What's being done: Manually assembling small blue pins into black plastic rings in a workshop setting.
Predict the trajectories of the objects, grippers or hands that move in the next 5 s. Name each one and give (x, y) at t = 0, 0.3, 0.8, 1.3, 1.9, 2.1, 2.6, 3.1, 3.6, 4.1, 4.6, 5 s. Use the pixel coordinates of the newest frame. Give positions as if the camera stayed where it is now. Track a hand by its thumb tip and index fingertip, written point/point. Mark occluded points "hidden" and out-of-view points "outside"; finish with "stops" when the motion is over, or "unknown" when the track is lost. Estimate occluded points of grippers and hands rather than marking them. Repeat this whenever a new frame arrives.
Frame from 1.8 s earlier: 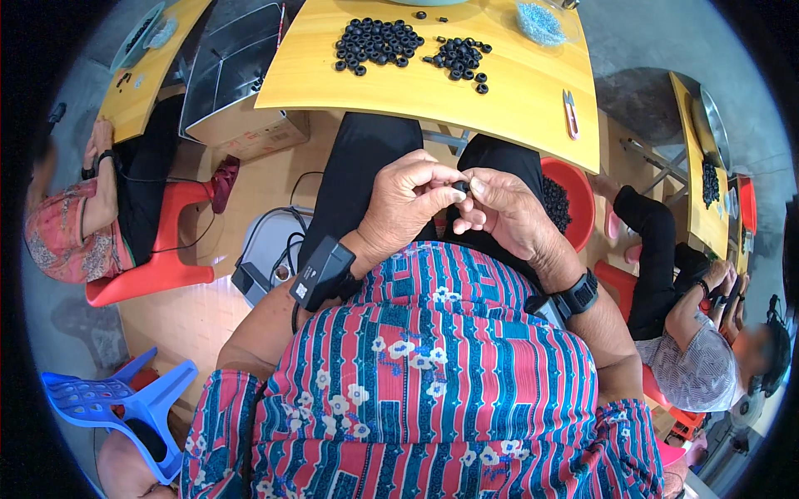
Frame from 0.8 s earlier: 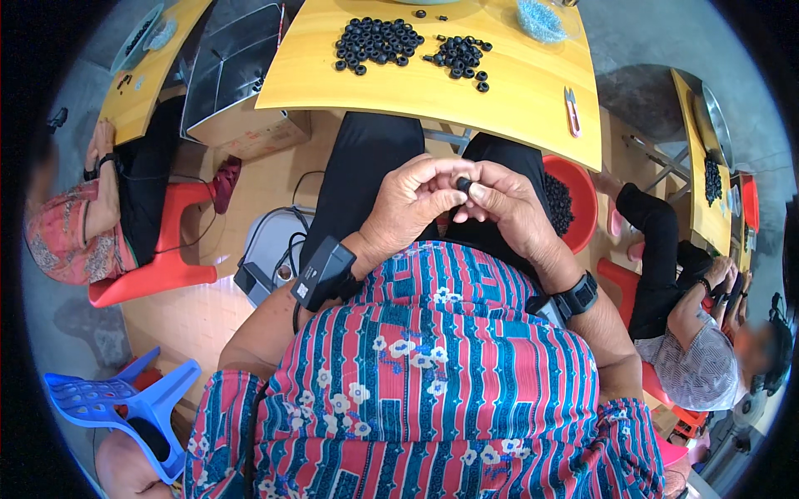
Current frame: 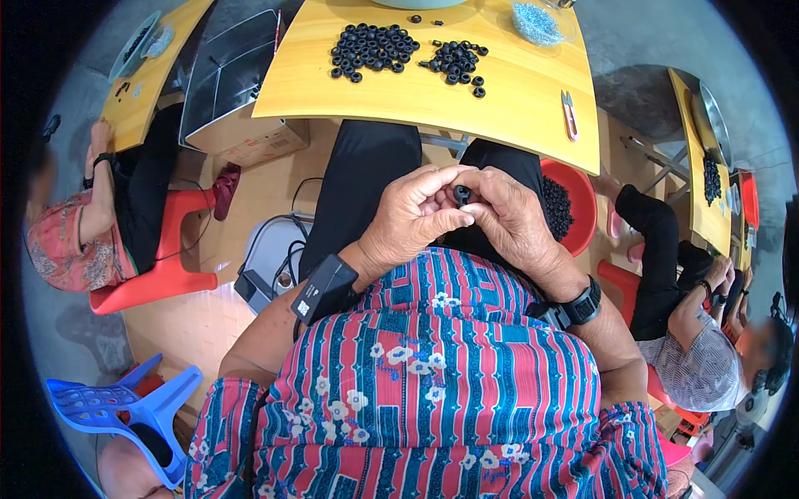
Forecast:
left hand: (471, 219)/(469, 176) (468, 220)/(468, 180) (468, 219)/(468, 183) (457, 202)/(462, 179) (455, 203)/(458, 196) (456, 197)/(458, 195) (454, 191)/(458, 187) (450, 195)/(457, 189) (457, 200)/(463, 192) (458, 207)/(459, 194) stops
right hand: (464, 212)/(461, 184) (464, 215)/(458, 190) (463, 214)/(462, 193) (477, 179)/(465, 203) (473, 188)/(462, 183) (472, 190)/(462, 183) (472, 186)/(463, 179) (475, 187)/(463, 177) (478, 189)/(462, 175) (477, 191)/(461, 174) (476, 188)/(460, 209) (471, 189)/(461, 209)

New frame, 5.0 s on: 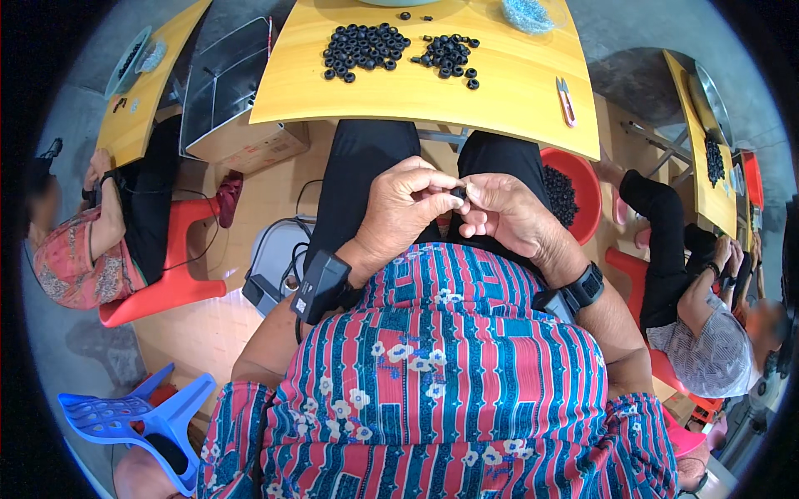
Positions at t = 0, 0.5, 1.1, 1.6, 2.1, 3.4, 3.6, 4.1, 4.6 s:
black plastic ring: (473, 84) (473, 84) (473, 84) (473, 84) (473, 84) (455, 152) (445, 163) (431, 169) (432, 168)
left hand: (454, 202)/(459, 186) (469, 207)/(472, 175) (473, 209)/(475, 172) (438, 201)/(450, 177) (450, 206)/(462, 185) (430, 169)/(437, 145) (429, 171)/(439, 152) stops
right hand: (469, 181)/(460, 202) (463, 201)/(453, 188) (473, 197)/(469, 186) (617, 181)/(616, 174) (618, 165)/(623, 153) (459, 159)/(460, 145) (449, 168)/(448, 154) (469, 156)/(469, 155) (582, 112)/(585, 103)

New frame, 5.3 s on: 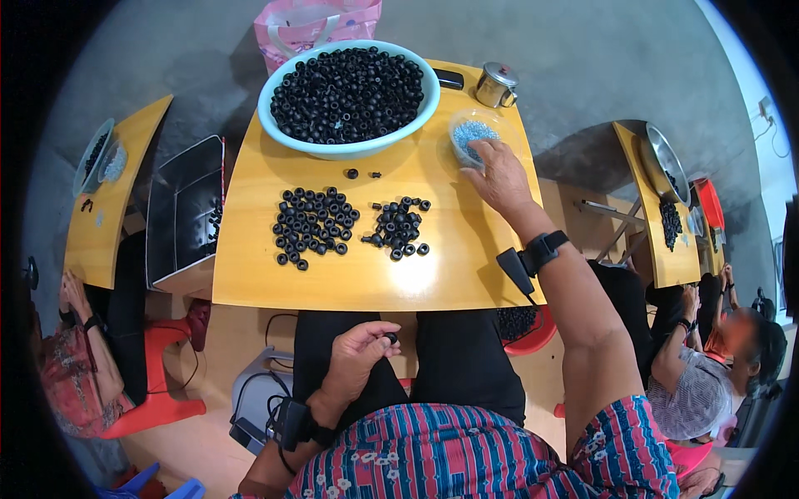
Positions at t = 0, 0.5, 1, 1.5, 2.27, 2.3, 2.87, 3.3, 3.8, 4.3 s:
handful of small blue pins: hidden hidden hidden hidden hidden hidden hidden (464, 155) (494, 156) (469, 216)
right hand: (472, 166)/(476, 141) (452, 164)/(469, 137) (454, 164)/(464, 145) (444, 157)/(460, 144) (444, 152)/(460, 152) (444, 152)/(460, 152) (451, 149)/(462, 155) (452, 142)/(465, 150) (492, 119)/(491, 145) (464, 191)/(476, 200)

